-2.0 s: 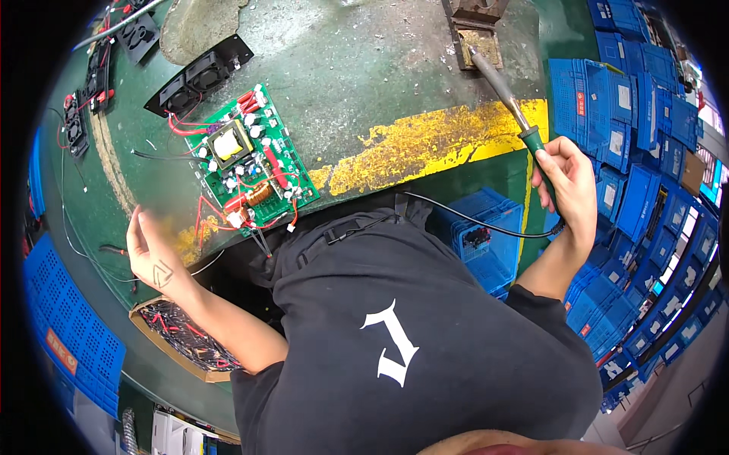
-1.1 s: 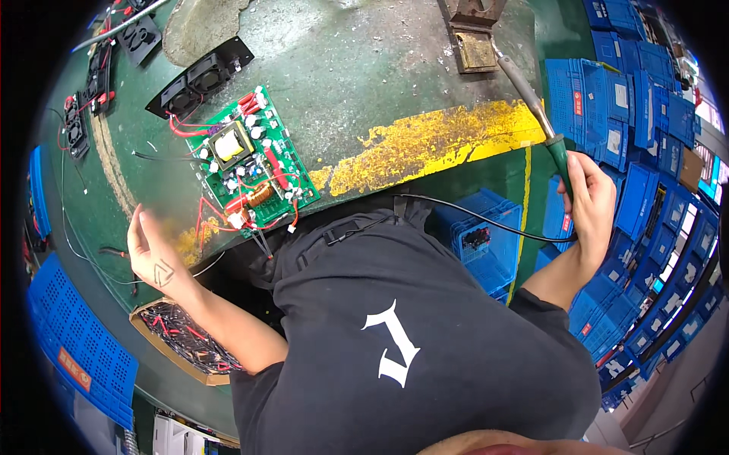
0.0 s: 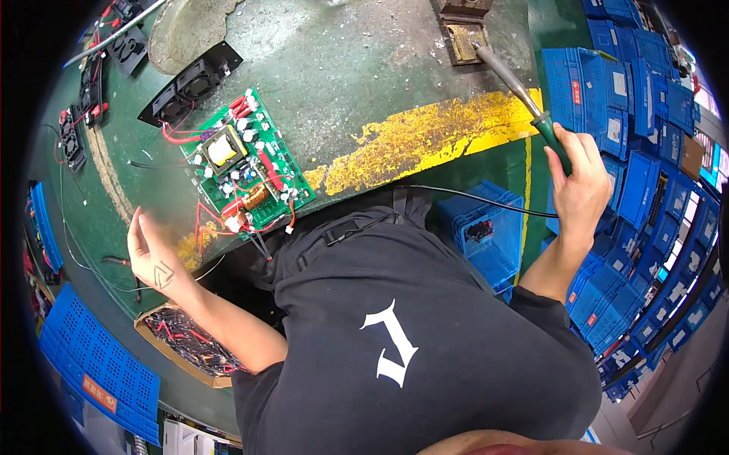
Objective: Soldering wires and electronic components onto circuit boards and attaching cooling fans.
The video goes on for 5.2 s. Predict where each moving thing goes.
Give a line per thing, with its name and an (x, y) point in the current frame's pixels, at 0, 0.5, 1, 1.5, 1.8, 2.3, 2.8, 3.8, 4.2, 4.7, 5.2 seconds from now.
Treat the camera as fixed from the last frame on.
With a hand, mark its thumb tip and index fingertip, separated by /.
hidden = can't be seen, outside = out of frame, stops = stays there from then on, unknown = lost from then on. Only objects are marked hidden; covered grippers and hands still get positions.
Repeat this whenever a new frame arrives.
soldering iron with green handle: (533, 109) (542, 113) (528, 107) (520, 102) (525, 105) (534, 124) (534, 114) (421, 85) (416, 85) (435, 24) (388, 46)
left hand: (142, 216)/(140, 208) (142, 220)/(139, 213) (140, 218)/(138, 208) (141, 222)/(140, 211) (142, 220)/(141, 210) (141, 216)/(139, 205) (140, 221)/(137, 210) (158, 164)/(155, 150) (202, 146)/(185, 131) (222, 109)/(216, 102) (229, 98)/(218, 94)
right hand: (551, 151)/(559, 127) (554, 156)/(565, 137) (544, 143)/(544, 140) (547, 127)/(530, 139) (552, 127)/(536, 144) (560, 151)/(545, 162) (549, 152)/(562, 139) (455, 123)/(453, 103) (451, 113)/(448, 79) (478, 61)/(468, 14) (431, 70)/(413, 32)

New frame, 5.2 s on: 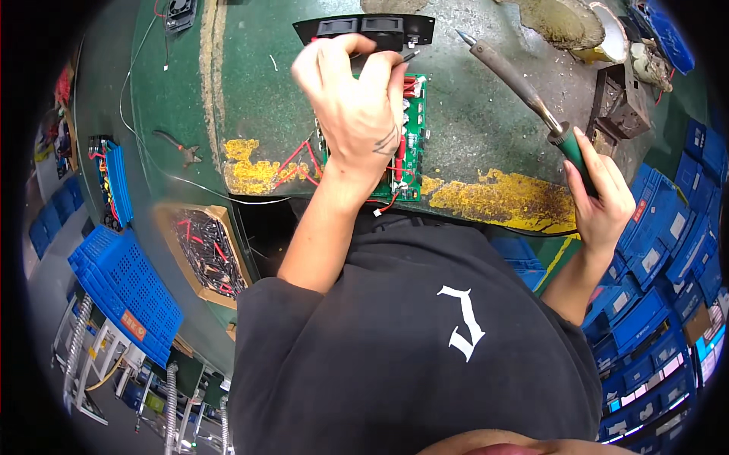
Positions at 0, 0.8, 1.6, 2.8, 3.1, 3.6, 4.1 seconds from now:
soldering iron with green handle: (551, 122) (544, 126) (522, 115) (512, 113) stops
left hand: (400, 69)/(394, 60) (403, 67)/(396, 59) (399, 66)/(384, 54) (397, 64)/(383, 61) stops
right hand: (568, 162)/(578, 129) (566, 166)/(573, 133) (546, 152)/(549, 116) (538, 152)/(538, 117) stops

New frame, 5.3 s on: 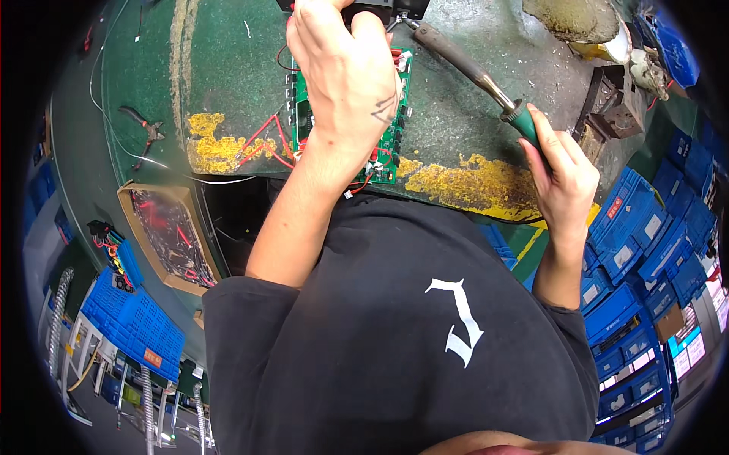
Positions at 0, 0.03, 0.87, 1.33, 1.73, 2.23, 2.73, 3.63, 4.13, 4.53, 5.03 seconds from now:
soldering iron with green handle: (503, 101) (504, 102) (504, 102) (503, 103) (513, 105) (520, 123) (526, 117) (527, 117) (532, 129) (527, 124) (522, 122)
green circuit board: (385, 136) (385, 136) (385, 136) (385, 136) (385, 136) (385, 136) (385, 136) (385, 136) (385, 136) (342, 119) (276, 133)
black dual-fan panel: (363, 7) (364, 7) (359, 9) (359, 4) (351, 2) outside outside outside outside (167, 49) (95, 72)
left hand: (401, 28)/(379, 22) (410, 27)/(381, 22) (382, 37)/(368, 33) (386, 33)/(372, 29) (380, 35)/(362, 26) (382, 34)/(368, 28) (380, 26)/(363, 14) (375, 35)/(366, 27) (348, 40)/(342, 31) (257, 56)/(261, 51) (236, 83)/(250, 69)
right hand: (527, 141)/(533, 106) (527, 142)/(533, 107) (526, 144)/(531, 109) (524, 144)/(530, 109) (534, 152)/(541, 116) (531, 169)/(542, 139) (533, 164)/(545, 136) (535, 162)/(550, 136) (535, 174)/(553, 151) (530, 170)/(547, 146) (525, 168)/(538, 145)

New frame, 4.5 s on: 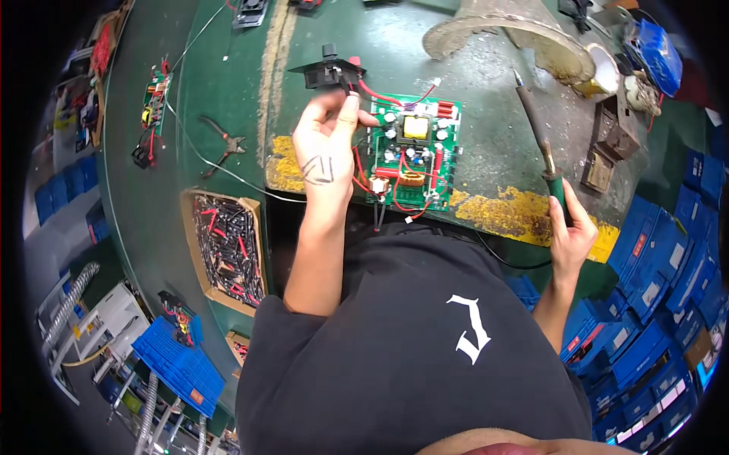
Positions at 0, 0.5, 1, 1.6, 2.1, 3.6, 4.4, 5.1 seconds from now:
soldering iron with green handle: (548, 159) (544, 158) (519, 129) (481, 114) (469, 108) (565, 179) (551, 165) (551, 170)
green circuit board: (415, 154) (374, 156) (92, 295) (164, 272) (225, 357) stops
black dual-fan panel: (329, 73) (336, 42) (71, 298) (130, 279) (209, 359) stops
green circuit board: (154, 98) (154, 98) (154, 98) (154, 98) (154, 98) (455, 167) (390, 126) (437, 154)
black dual-fan panel: (142, 154) (142, 154) (142, 154) (142, 154) (130, 219) (447, 91) (337, 64) (376, 53)
left hand: (352, 97)/(352, 93) (346, 113)/(355, 106) (97, 261)/(100, 249) (167, 266)/(168, 269) (158, 188)/(157, 187) (433, 123)/(443, 133) (308, 92)/(317, 102) (363, 57)/(352, 26)
right hand: (553, 197)/(565, 176) (549, 197)/(559, 176) (532, 171)/(541, 146) (499, 155)/(505, 129) (487, 149)/(491, 121) (559, 217)/(576, 198) (552, 201)/(566, 181) (551, 207)/(567, 188)

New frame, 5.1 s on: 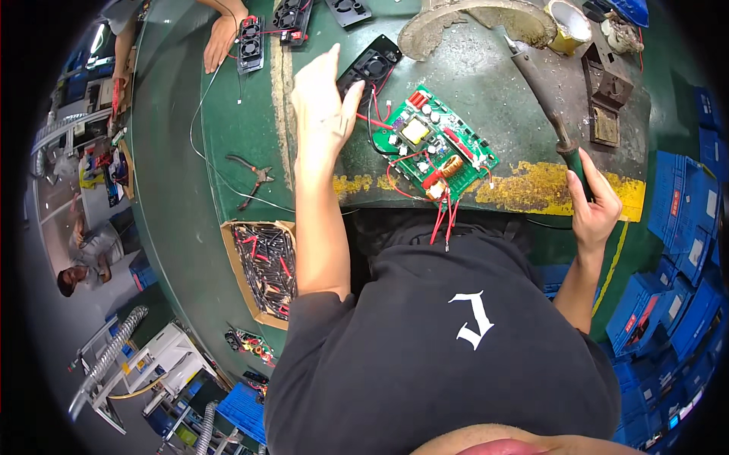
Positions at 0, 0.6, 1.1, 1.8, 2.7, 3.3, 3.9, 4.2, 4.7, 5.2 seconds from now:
soldering iron with green handle: (560, 133) (567, 136) (558, 132) (551, 118) (541, 119) (537, 129) (544, 135) (536, 126) (529, 120) (530, 122)
black dual-fan panel: (369, 68) (436, 65) (416, 61) stops
silver solder wire: (224, 182) (224, 182) (224, 182) (264, 195) (257, 193) (271, 215) (344, 141) (355, 129) (359, 126) (361, 124)
left hand: (360, 75)/(343, 52) (418, 80)/(429, 56) (389, 124)/(377, 112) (321, 220)/(319, 211) (303, 212)/(299, 199) (315, 214)/(312, 205) (421, 109)/(420, 99) (425, 97)/(423, 90) (423, 97)/(425, 83) (425, 97)/(427, 84)
right hand: (573, 171)/(582, 146) (576, 174)/(585, 149) (571, 170)/(576, 146) (569, 152)/(571, 126) (559, 154)/(561, 130) (555, 166)/(559, 140) (564, 170)/(567, 139) (560, 159)/(558, 128) (550, 149)/(549, 116) (554, 152)/(552, 121)

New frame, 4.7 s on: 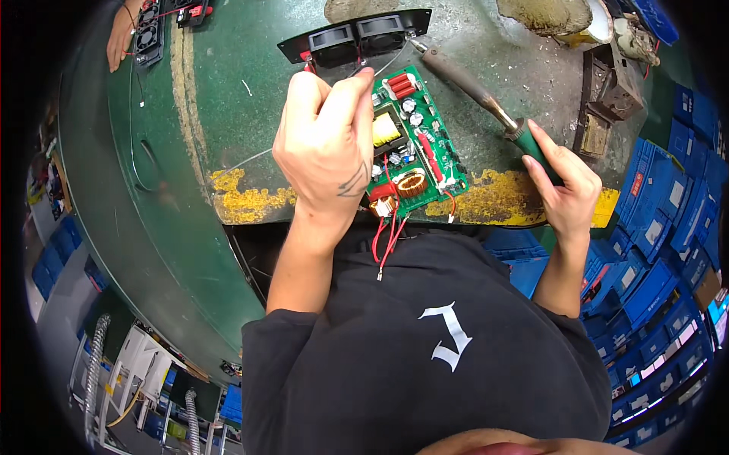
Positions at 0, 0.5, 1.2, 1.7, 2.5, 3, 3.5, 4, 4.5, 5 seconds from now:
soldering iron with green handle: (505, 119) (506, 119) (507, 119) (512, 124) (516, 127) (524, 126) (535, 132) (528, 139) (513, 134) (516, 131)
black dual-fan panel: (355, 38) (355, 38) (355, 38) (355, 38) (355, 38) (355, 38) (367, 31) (371, 47) (376, 46) (388, 53)
silver solder wire: (268, 151) (270, 151) (275, 153) (269, 172) (207, 216) stops
left hand: (362, 89)/(366, 71) (366, 89)/(369, 71) (377, 93)/(374, 80) (369, 117)/(371, 101) (339, 115)/(323, 92) (384, 88)/(382, 79) (398, 70)/(397, 60) (394, 78)/(387, 75) (395, 82)/(396, 63) (429, 71)/(423, 70)
right hand: (527, 158)/(533, 122) (530, 160)/(535, 125) (530, 160)/(534, 125) (532, 163)/(540, 129) (536, 168)/(544, 134) (540, 165)/(551, 132) (550, 173)/(561, 142) (546, 179)/(554, 147) (537, 171)/(541, 137) (537, 165)/(543, 132)

